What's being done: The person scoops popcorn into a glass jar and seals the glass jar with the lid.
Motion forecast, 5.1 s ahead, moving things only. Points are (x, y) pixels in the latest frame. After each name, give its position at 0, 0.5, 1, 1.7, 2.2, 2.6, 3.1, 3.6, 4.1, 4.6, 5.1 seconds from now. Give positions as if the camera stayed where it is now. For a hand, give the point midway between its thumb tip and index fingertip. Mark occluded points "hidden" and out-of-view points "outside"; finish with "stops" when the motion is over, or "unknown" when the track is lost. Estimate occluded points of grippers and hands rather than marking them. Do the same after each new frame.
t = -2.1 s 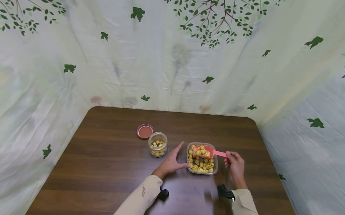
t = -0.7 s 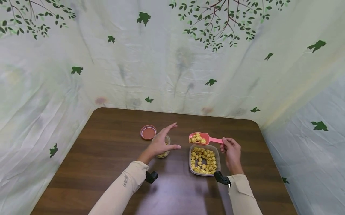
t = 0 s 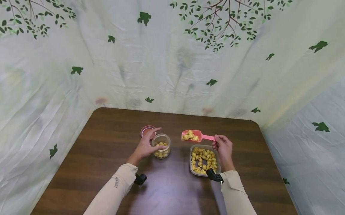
pink plastic scoop: (196, 136) (192, 135) (186, 135) (180, 137) (178, 138) (176, 138) (175, 137) (175, 137) (175, 136) (179, 135) (189, 134)
right hand: (210, 136) (205, 135) (200, 135) (193, 136) (191, 137) (189, 135) (187, 133) (186, 131) (188, 132) (193, 131) (204, 132)

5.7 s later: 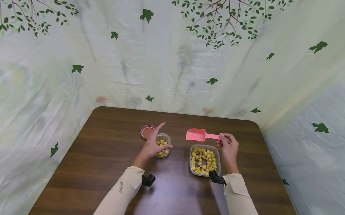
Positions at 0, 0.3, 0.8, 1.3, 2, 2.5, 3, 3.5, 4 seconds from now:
pink plastic scoop: (201, 135) (206, 138) (213, 139) (218, 143) (222, 151) (223, 153) (224, 155) stops
left hand: (164, 134) (172, 135) (182, 136) (186, 140) (190, 153) (192, 158) stops
right hand: (215, 134) (221, 137) (228, 139) (232, 141) (236, 147) stops

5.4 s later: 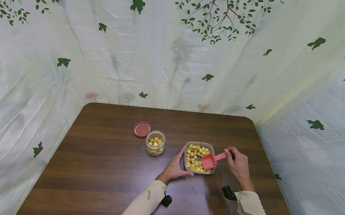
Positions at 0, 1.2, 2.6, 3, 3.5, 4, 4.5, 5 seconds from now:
pink plastic scoop: (212, 160) (209, 159) (204, 161) (204, 161) (203, 160) (204, 159) (205, 158) (206, 157)
right hand: (221, 151) (217, 150) (214, 158) (214, 159) (214, 157) (215, 158) stops

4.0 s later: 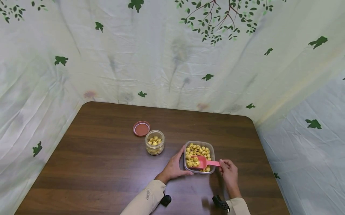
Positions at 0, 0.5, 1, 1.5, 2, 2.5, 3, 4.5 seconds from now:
pink plastic scoop: (204, 162) (205, 161) (206, 160) (207, 158) (207, 153) (207, 146) (204, 140) (185, 134)
right hand: (215, 161) (216, 161) (218, 161) (220, 159) (220, 153) (221, 147) (218, 139) (199, 133)

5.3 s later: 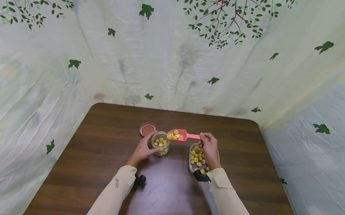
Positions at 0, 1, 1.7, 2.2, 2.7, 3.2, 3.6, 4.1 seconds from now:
pink plastic scoop: (182, 136) (175, 136) (174, 136) (176, 136) (181, 134) (191, 133) (200, 136) (208, 140)
left hand: (155, 140) (156, 141) (155, 141) (155, 141) (154, 138) (160, 133) (166, 133) (175, 138)
right hand: (195, 134) (188, 132) (185, 131) (188, 131) (195, 131) (206, 132) (214, 134) (222, 138)

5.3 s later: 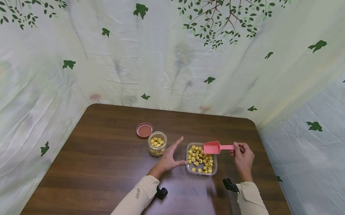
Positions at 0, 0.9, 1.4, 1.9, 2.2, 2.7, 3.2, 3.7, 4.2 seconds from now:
pink plastic scoop: (216, 148) (217, 149) (217, 150) (214, 150) (212, 151) (209, 151) (208, 151) (205, 152) (203, 155)
left hand: (181, 150) (183, 156) (185, 160) stops
right hand: (229, 144) (229, 144) (228, 145) (224, 145) (222, 146) (218, 146) (217, 146) (215, 147) (212, 150)

